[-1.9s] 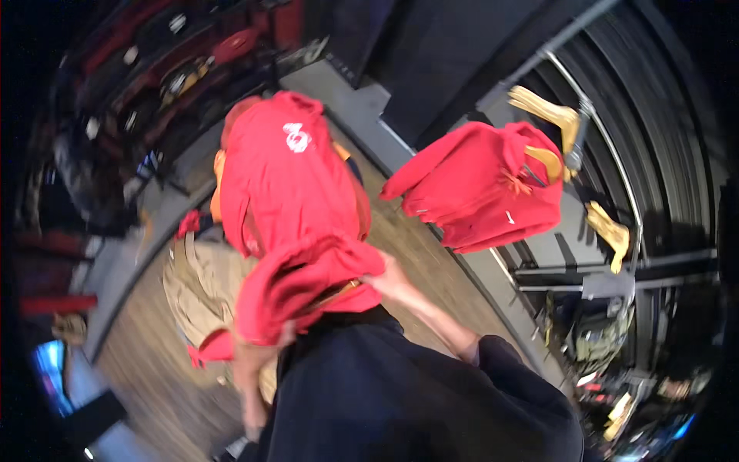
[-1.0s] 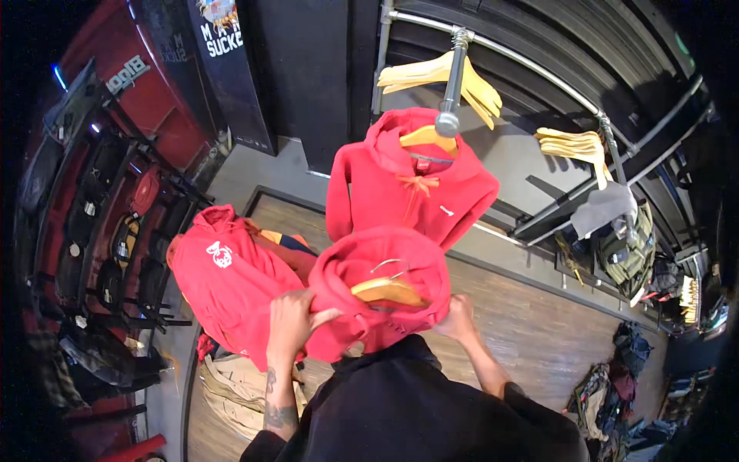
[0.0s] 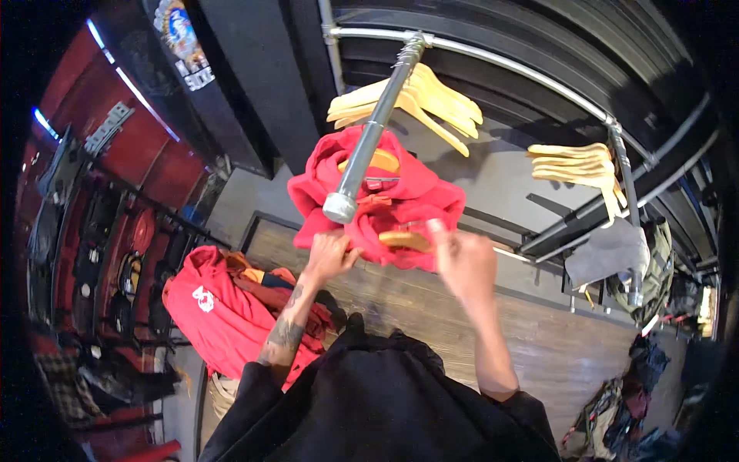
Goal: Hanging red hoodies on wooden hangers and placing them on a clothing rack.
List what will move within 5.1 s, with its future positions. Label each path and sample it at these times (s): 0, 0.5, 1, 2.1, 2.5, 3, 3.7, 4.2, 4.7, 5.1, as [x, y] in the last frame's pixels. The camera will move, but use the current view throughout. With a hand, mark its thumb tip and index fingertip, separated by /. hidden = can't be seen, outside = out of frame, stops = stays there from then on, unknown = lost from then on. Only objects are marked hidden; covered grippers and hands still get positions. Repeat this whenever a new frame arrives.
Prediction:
red hoodie on wooden hanger: [395, 234] [345, 274] [317, 260] [360, 230] [361, 242] [355, 253] [363, 252] [351, 254] [345, 254] [361, 250]
left hand: [361, 251]/[345, 246] [337, 275]/[323, 269] [279, 247]/[277, 243] [325, 211]/[334, 200] [333, 195]/[334, 194] [322, 187]/[325, 180] [333, 268]/[318, 247] [313, 218]/[304, 201] [310, 236]/[278, 211] [344, 278]/[345, 270]
right hand: [430, 232]/[446, 251] [379, 260]/[385, 263] [355, 306]/[388, 267] [435, 264]/[446, 249] [344, 268]/[359, 248] [341, 292]/[351, 272] [336, 296]/[348, 273] [402, 234]/[427, 219] [367, 271]/[398, 260] [348, 291]/[351, 292]

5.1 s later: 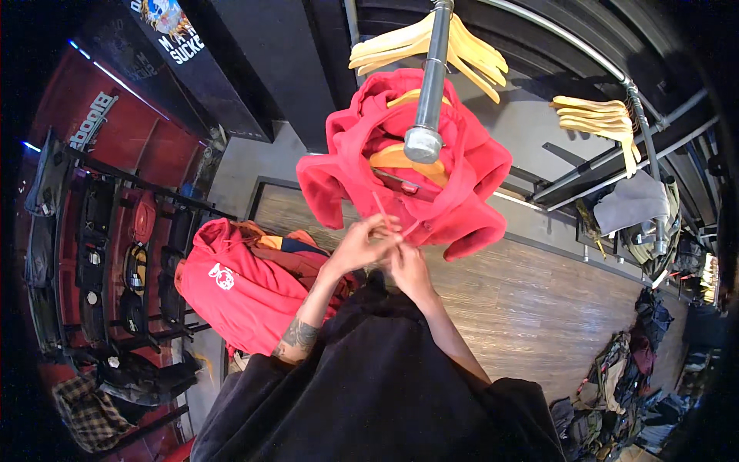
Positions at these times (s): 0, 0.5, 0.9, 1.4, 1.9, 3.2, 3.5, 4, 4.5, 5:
left hand: [391, 230]/[390, 221] [408, 245]/[401, 227] [403, 241]/[408, 236] [401, 246]/[403, 243] [394, 248]/[394, 248] [395, 237]/[395, 255] [394, 235]/[394, 252] [390, 234]/[393, 245] [364, 214]/[365, 216] [366, 196]/[368, 195]
right hand: [392, 244]/[394, 245] [400, 250]/[389, 247] [420, 243]/[415, 230] [408, 238]/[416, 220] [404, 253]/[406, 240] [405, 252]/[405, 246] [437, 255]/[426, 262] [399, 249]/[402, 235] [436, 236]/[443, 254] [488, 236]/[489, 254]

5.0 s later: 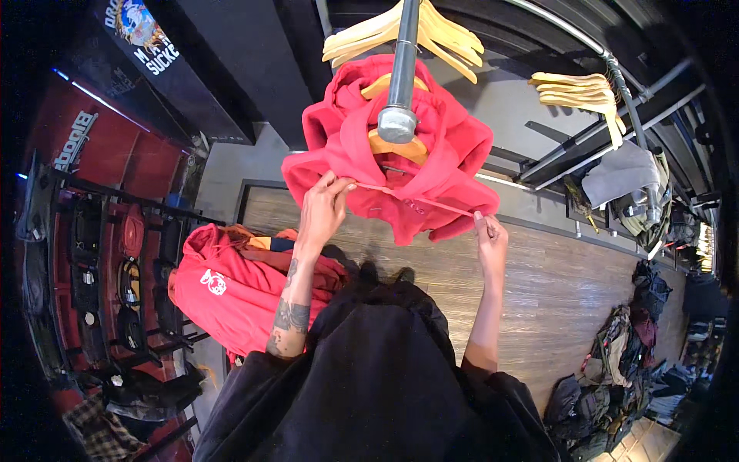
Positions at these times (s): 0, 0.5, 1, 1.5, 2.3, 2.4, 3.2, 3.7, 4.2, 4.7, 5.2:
left hand: [347, 186]/[349, 184] [361, 199]/[366, 193] [376, 199]/[383, 196] [387, 192]/[397, 188] [402, 214]/[404, 176] [400, 216]/[406, 178] [382, 218]/[387, 197] [378, 225]/[385, 207] [380, 220]/[387, 206] [383, 217]/[380, 202] [376, 220]/[374, 208]
right hand: [476, 216]/[478, 234] [389, 225]/[404, 210] [419, 220]/[416, 222] [403, 205]/[401, 198] [407, 215]/[405, 204] [407, 214]/[407, 200] [394, 216]/[399, 208] [393, 210]/[391, 192] [397, 210]/[386, 197] [402, 212]/[399, 204] [419, 214]/[422, 204]

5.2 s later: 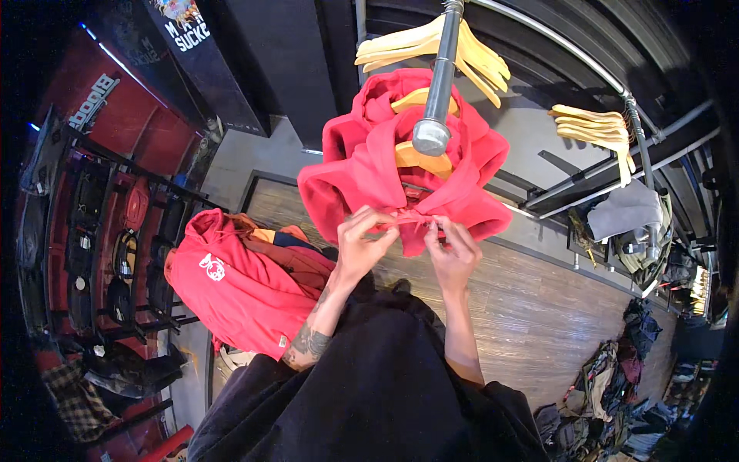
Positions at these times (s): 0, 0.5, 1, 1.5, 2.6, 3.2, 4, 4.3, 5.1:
red hoodie on wooden hanger: [406, 199] [401, 199] [403, 197] [407, 195] [405, 198] [410, 192] [409, 172] [415, 157] [422, 178]
left hand: [392, 227]/[391, 215] [381, 227]/[379, 216] [386, 219]/[389, 205] [381, 215]/[396, 200] [378, 204]/[372, 184] [349, 135]/[357, 138] [385, 139]/[378, 117] [377, 138]/[371, 109] [394, 200]/[367, 177]
right hand: [434, 227]/[438, 217] [430, 228]/[431, 222] [421, 220]/[422, 216] [438, 216]/[441, 210] [450, 223]/[470, 206] [461, 161]/[448, 151] [461, 167]/[454, 132] [461, 166]/[465, 129] [605, 230]/[612, 219]

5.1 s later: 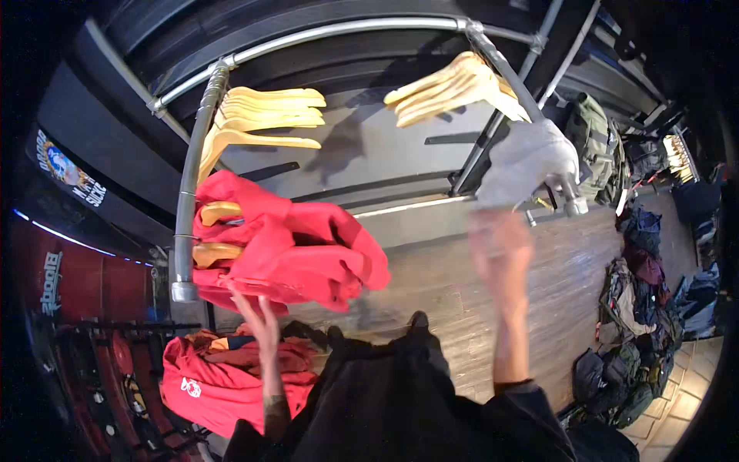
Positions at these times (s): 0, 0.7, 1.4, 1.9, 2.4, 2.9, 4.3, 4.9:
bunch of wooden hangers: [252, 119] [252, 119] [252, 119] [246, 133] [253, 142] [264, 137] [449, 203] [464, 181]
gray cloth: [528, 165] [532, 207] [552, 195] stops
left hand: [262, 297]/[234, 287] [392, 279]/[368, 255] [318, 204]/[279, 189] [285, 131]/[249, 129] [247, 128]/[223, 156] [257, 123]/[221, 149] [444, 191]/[423, 127] [480, 159]/[484, 125]
right hand: [474, 228]/[476, 210] [558, 187]/[555, 163] [296, 139]/[288, 124] [248, 103]/[244, 86] [234, 112]/[233, 107] [238, 108]/[228, 105] [464, 168]/[493, 152] [501, 149]/[517, 148]

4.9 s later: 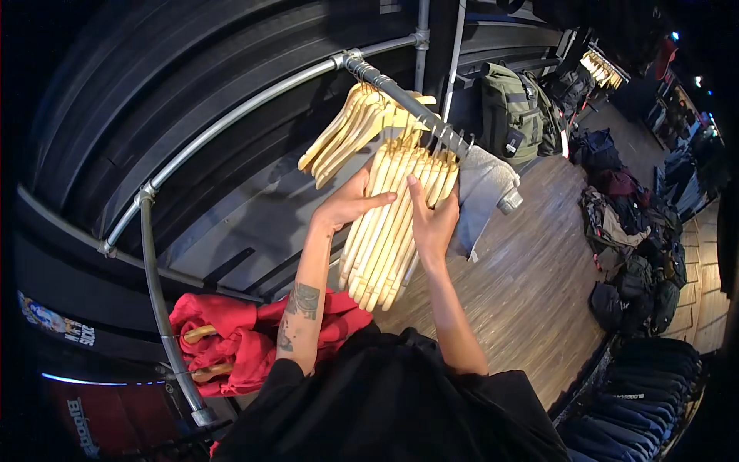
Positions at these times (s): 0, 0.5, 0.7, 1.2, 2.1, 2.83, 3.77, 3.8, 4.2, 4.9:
bunch of wooden hangers: [395, 219] [398, 201] [400, 200] [405, 204] [414, 204] [428, 190] stops
gray cloth: [483, 194] [483, 194] [483, 194] [483, 194] [483, 194] [478, 206] [551, 286] [544, 295] [521, 350] [404, 452]
left hand: [398, 198]/[392, 158] [408, 182]/[417, 153] [409, 187]/[423, 155] [415, 150]/[427, 159] [429, 158]/[426, 177] [418, 161]/[402, 150] [503, 317]/[476, 289] [516, 326]/[480, 292] [509, 354]/[491, 342] [365, 448]/[366, 444]
right hand: [414, 180]/[431, 168] [427, 178]/[452, 179] [431, 180]/[459, 183] [433, 184]/[456, 189] [437, 188]/[454, 190] [511, 213]/[515, 237] [584, 242]/[567, 233] [575, 253]/[562, 248] [525, 355]/[519, 333] [381, 385]/[361, 375]

